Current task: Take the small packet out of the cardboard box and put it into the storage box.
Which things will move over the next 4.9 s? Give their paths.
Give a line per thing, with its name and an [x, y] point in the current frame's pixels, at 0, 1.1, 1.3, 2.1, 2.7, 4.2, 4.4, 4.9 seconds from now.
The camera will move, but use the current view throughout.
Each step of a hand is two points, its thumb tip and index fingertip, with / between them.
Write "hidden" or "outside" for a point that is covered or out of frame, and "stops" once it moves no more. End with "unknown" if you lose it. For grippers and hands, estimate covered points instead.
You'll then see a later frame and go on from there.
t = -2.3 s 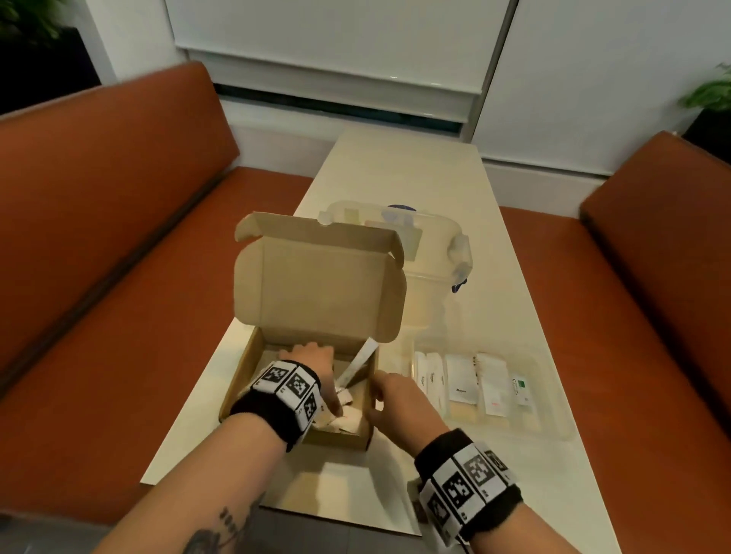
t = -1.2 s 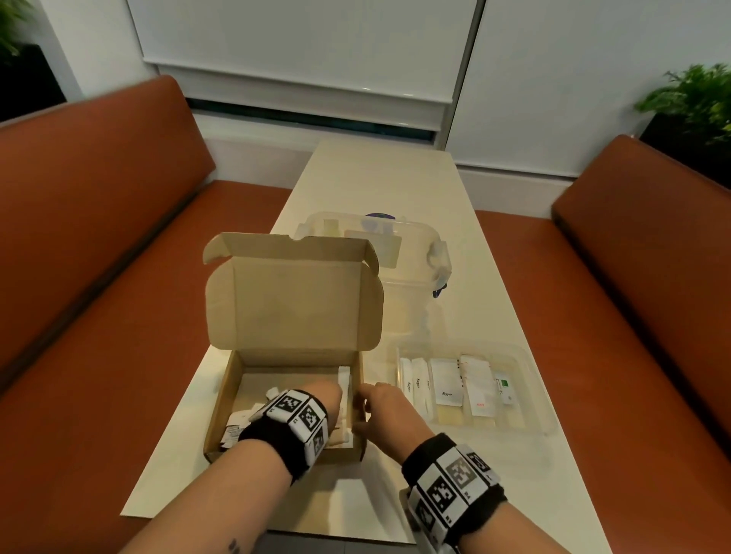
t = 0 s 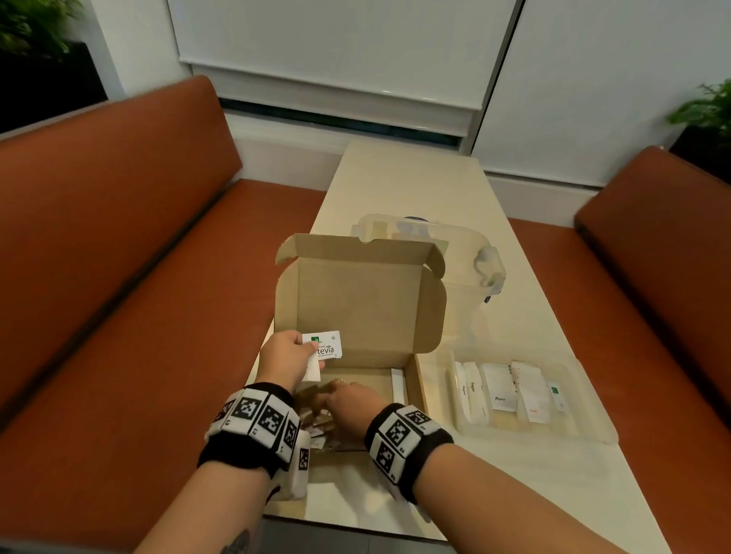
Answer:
bunch of small white packets: [313, 363] [362, 358] [370, 357] [416, 368] [509, 388] [521, 392] [513, 388] [493, 383]
white and green stevia packet: [323, 345] [363, 344] hidden hidden hidden hidden hidden hidden
small white packet with red print: hidden hidden hidden hidden hidden [521, 367] [526, 364] [535, 408]
left hand: [314, 343]/[309, 350] [355, 324]/[374, 342] [371, 335]/[378, 341] [402, 363]/[406, 352] [517, 365]/[510, 367] [531, 377]/[524, 370] [523, 372]/[516, 365] [489, 365]/[484, 359]
right hand: [330, 433]/[317, 410] [375, 366]/[359, 334] [388, 374]/[364, 332] [458, 362]/[429, 332] [529, 377]/[515, 351] [535, 371]/[537, 364] [525, 372]/[531, 363] [536, 404]/[540, 401]

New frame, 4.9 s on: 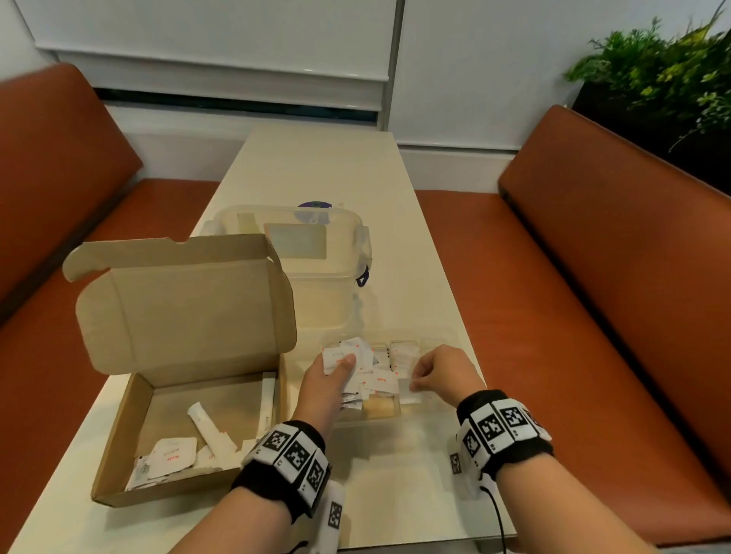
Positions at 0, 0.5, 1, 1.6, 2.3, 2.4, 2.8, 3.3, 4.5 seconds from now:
bunch of small white packets: [359, 372] [360, 374] [362, 376] [359, 374] [364, 382] [363, 382] [361, 379] [358, 375] [362, 388]
small white packet with red print: hidden hidden hidden hidden [370, 360] [370, 360] [383, 362] [405, 388] hidden
left hand: [352, 354]/[351, 347] [352, 356]/[353, 349] [354, 357]/[356, 351] [353, 358]/[353, 351] [373, 376]/[368, 359] [372, 375]/[365, 358] [370, 373]/[363, 357] [353, 361]/[361, 355] [368, 375]/[374, 369]
right hand: [409, 385]/[413, 381] [423, 384]/[417, 382] [422, 379]/[415, 383] [385, 374]/[394, 363] [371, 355]/[379, 342] [368, 355]/[379, 340] [386, 368]/[393, 359] [410, 382]/[408, 380] [356, 363]/[351, 355]

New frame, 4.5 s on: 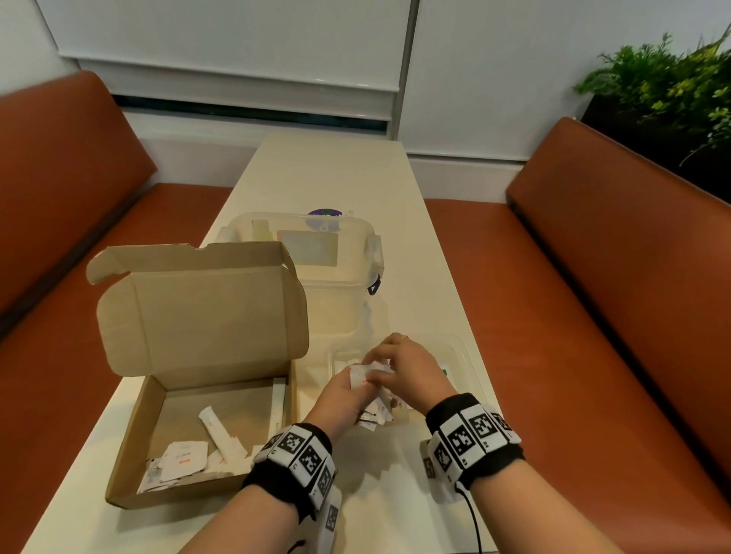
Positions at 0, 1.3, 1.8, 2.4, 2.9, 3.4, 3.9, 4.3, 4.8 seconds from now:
bunch of small white packets: [372, 396] [376, 389] [374, 385] stops
small white packet with red print: hidden [394, 369] [395, 368] [386, 365] [420, 358] [415, 394] stops
small white packet with red print: hidden hidden hidden hidden hidden hidden [384, 366] [384, 366] [420, 363]
left hand: [379, 383]/[384, 378] [378, 374]/[377, 364] [374, 368]/[379, 362] [372, 366]/[378, 363] stops
right hand: [367, 371]/[362, 362] [392, 365]/[388, 353] [399, 362]/[408, 367] [391, 353]/[392, 361] [433, 353]/[431, 360] [423, 384]/[416, 385] [430, 394]/[429, 394] [388, 364]/[394, 368] [430, 360]/[433, 363]

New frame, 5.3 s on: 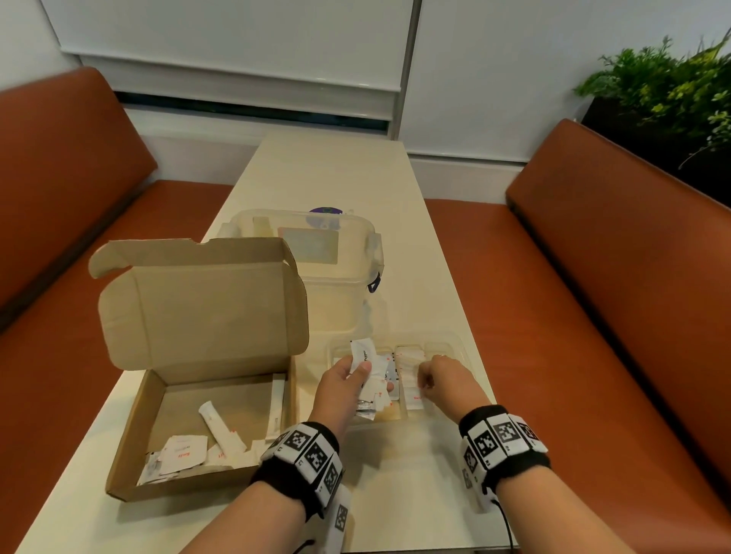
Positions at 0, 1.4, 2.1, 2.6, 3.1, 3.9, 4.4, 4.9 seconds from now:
bunch of small white packets: [370, 378] [371, 384] [344, 370] [346, 374] [349, 375] [353, 384] [352, 382] [362, 380]
small white packet with black print: [363, 352] [388, 359] [388, 371] [379, 386] [379, 383] [383, 389] stops
small white packet with red print: hidden hidden hidden hidden hidden [352, 362] [371, 354] [395, 363]
left hand: [366, 363]/[374, 357] [373, 363]/[378, 361] [341, 351]/[344, 346] [342, 355]/[348, 353] [345, 356]/[351, 355] [358, 359]/[352, 356] [354, 355]/[356, 356] [365, 354]/[368, 357]
right hand: [427, 385]/[421, 386] [401, 358]/[409, 361] [392, 369]/[402, 369] [381, 387]/[385, 385] [397, 380]/[394, 385] [362, 355]/[360, 355] [385, 347]/[381, 347] [395, 361]/[401, 350]

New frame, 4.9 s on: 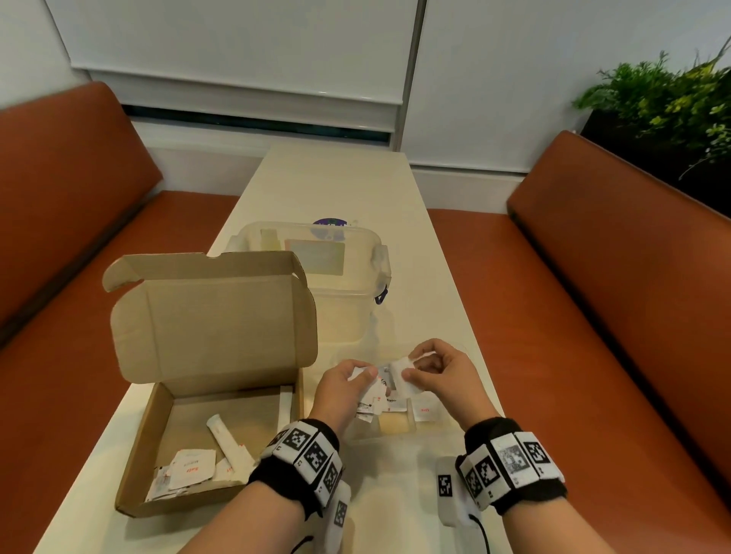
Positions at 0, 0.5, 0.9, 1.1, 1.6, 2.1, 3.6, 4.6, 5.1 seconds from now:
bunch of small white packets: [370, 393] [389, 397] [393, 403] [381, 400] [375, 393] [379, 394] stops
small white packet with red print: [404, 376] [416, 366] [408, 385] [426, 384] [422, 404] [422, 406] [426, 411] [426, 411] hidden
left hand: [373, 366]/[376, 369] [397, 370]/[397, 370] [404, 385]/[400, 378] [389, 377]/[385, 372] [383, 369]/[377, 364] [385, 372]/[380, 366] [384, 374]/[385, 372] [385, 375]/[386, 373] [373, 358]/[384, 371]
right hand: [404, 374]/[410, 363] [420, 366]/[433, 367] [417, 373]/[415, 370] [432, 376]/[440, 377] [424, 405]/[432, 402] [428, 411]/[439, 406] [466, 397]/[461, 401] [449, 410]/[448, 391] [372, 401]/[374, 374]

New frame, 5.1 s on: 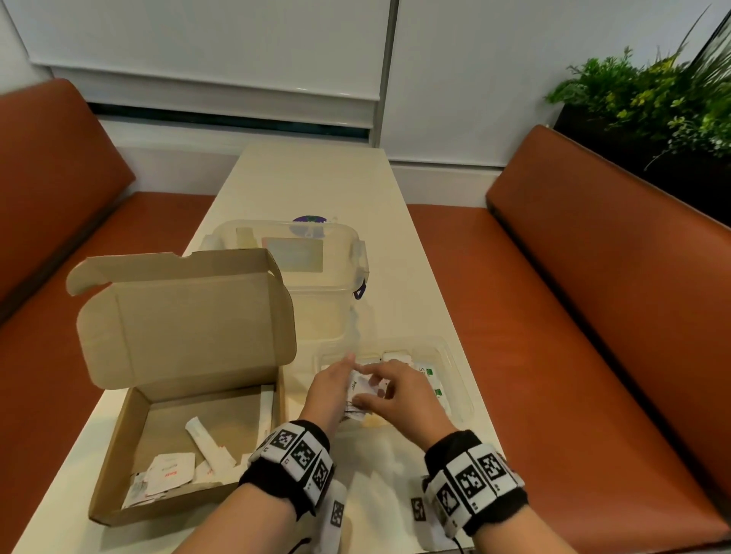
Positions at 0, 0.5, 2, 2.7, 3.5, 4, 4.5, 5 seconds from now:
bunch of small white packets: [361, 392] [353, 397] [337, 379] [338, 379] [339, 380] [345, 385] [360, 381] [376, 382]
small white packet with black print: hidden [351, 386] [371, 391] [368, 398] [367, 396] [370, 399] stops
small white packet: hidden hidden hidden hidden hidden hidden [372, 366] [382, 353]
left hand: [352, 353]/[364, 366] [342, 356]/[368, 371] [329, 369]/[343, 361] [330, 367]/[344, 361] [334, 365]/[343, 358] [341, 392]/[351, 360] [354, 375]/[366, 361] [372, 364]/[380, 364]
right hand: [352, 395]/[353, 369] [351, 403]/[352, 372] [387, 374]/[380, 380] [375, 385]/[370, 385] [364, 373]/[369, 376] [348, 368]/[343, 363] [378, 365]/[365, 357] [388, 351]/[383, 352]

